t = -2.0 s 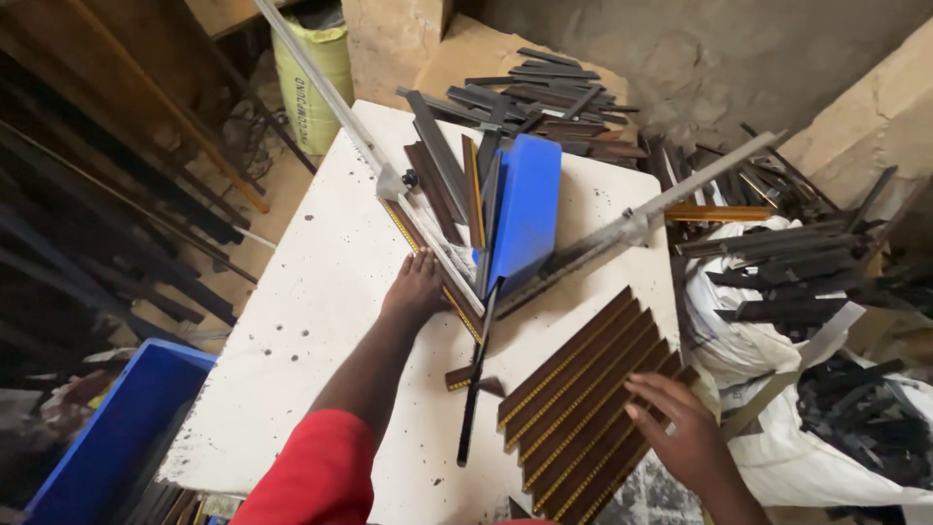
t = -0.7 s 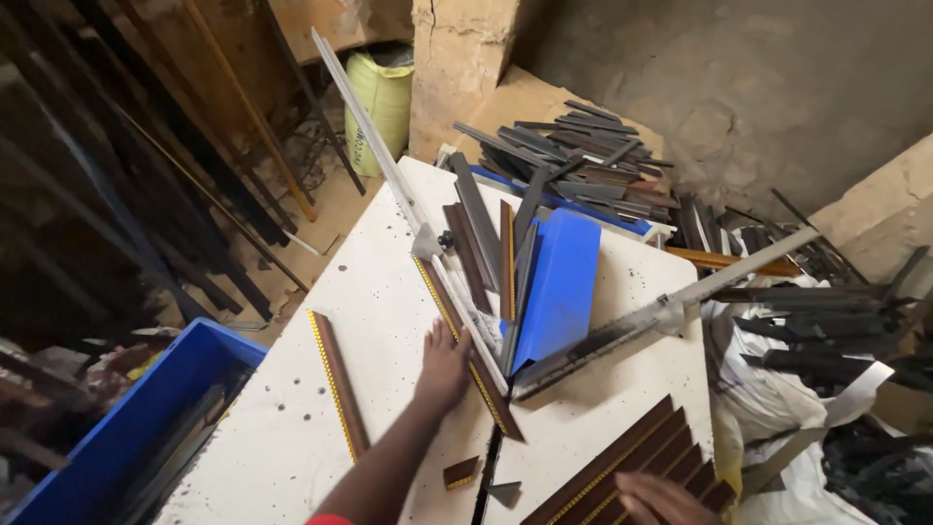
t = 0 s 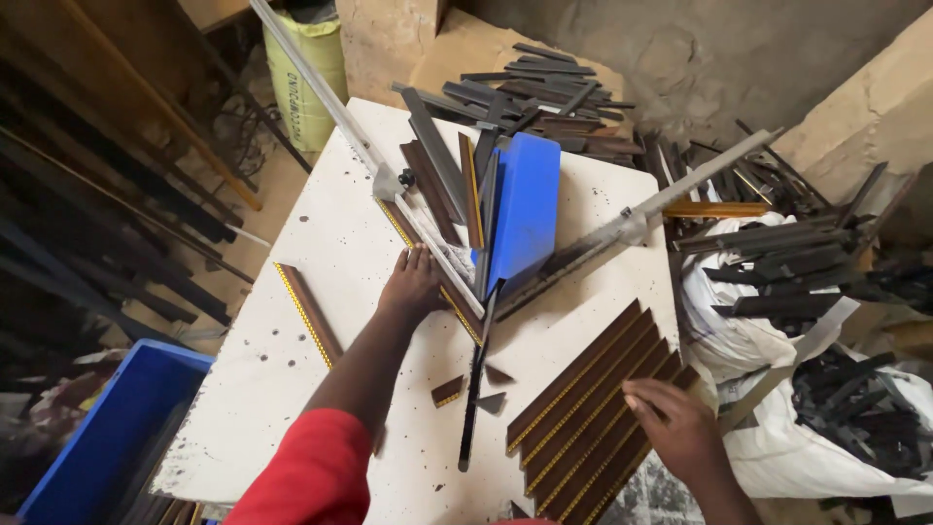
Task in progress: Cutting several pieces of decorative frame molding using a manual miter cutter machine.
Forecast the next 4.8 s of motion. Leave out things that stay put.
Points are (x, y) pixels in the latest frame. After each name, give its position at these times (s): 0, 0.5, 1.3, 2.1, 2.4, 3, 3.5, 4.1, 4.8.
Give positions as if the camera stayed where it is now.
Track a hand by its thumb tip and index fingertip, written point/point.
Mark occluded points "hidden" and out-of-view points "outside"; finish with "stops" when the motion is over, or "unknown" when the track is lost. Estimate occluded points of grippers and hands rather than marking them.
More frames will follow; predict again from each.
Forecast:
brown gold-trimmed molding strip: (432, 271) (366, 311) (281, 386) stops
brown gold-trimmed molding strip: (574, 369) (549, 400) (426, 321) (436, 266) (409, 287) (297, 373) stops
brown gold-trimmed molding strip: (588, 384) (588, 384) (588, 384) (588, 384) (593, 398) (421, 368) (418, 312) (422, 269) (317, 384)
brown gold-trimmed molding strip: (592, 403) (592, 403) (592, 403) (592, 403) (592, 403) (592, 403) (592, 403) (592, 403) (492, 348)
left hand: (449, 303)/(429, 251) (407, 334)/(388, 300) (435, 321)/(427, 296) (449, 302)/(432, 251) (443, 313)/(419, 272) (439, 396)/(418, 357) (402, 314)/(413, 281) (438, 301)/(419, 246) (362, 395)/(340, 363)
right hand: (632, 401)/(631, 385) (611, 355)/(600, 338) (606, 402)/(603, 385) (646, 371)/(638, 355) (646, 350)/(621, 336) (526, 403)/(523, 370) (653, 433)/(651, 408) (646, 394)/(639, 371) (578, 371)/(579, 359)

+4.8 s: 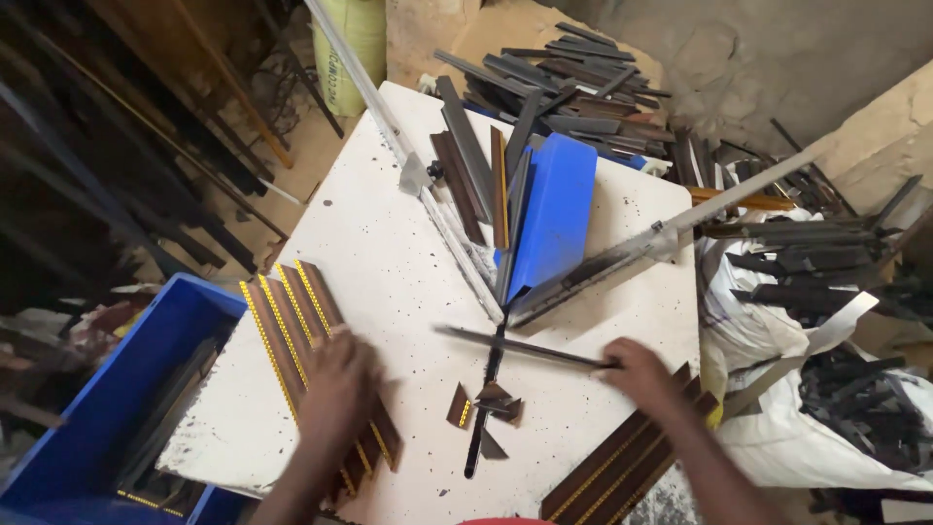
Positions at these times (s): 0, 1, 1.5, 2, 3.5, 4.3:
brown gold-trimmed molding strip: (525, 349) (477, 274) (463, 265) (341, 354) stops
brown gold-trimmed molding strip: (615, 437) (615, 437) (618, 441) (482, 331) (398, 301) (347, 347)
brown gold-trimmed molding strip: (627, 455) (627, 455) (627, 455) (627, 455) (605, 432) (448, 299)
left hand: (381, 375)/(363, 340) (476, 307)/(457, 244) (483, 304)/(464, 244) (447, 379)/(433, 336) (437, 316)/(410, 284) (439, 297)/(437, 271)
right hand: (598, 376)/(601, 364) (696, 440)/(694, 419) (671, 407)/(664, 383) (561, 370)/(559, 355) (680, 402)/(677, 388) (661, 435)/(656, 420)

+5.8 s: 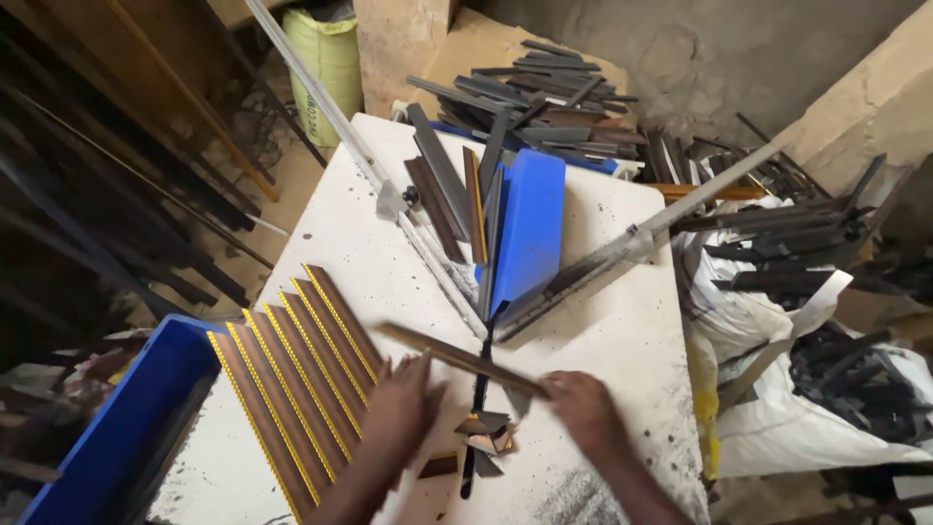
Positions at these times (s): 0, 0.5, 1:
brown gold-trimmed molding strip: (466, 362) (444, 313) (451, 295)
left hand: (443, 388)/(426, 350) (448, 316)/(435, 287) (461, 322)/(440, 266)
right hand: (547, 403)/(542, 393) (675, 439)/(679, 425) (704, 444)/(713, 420)

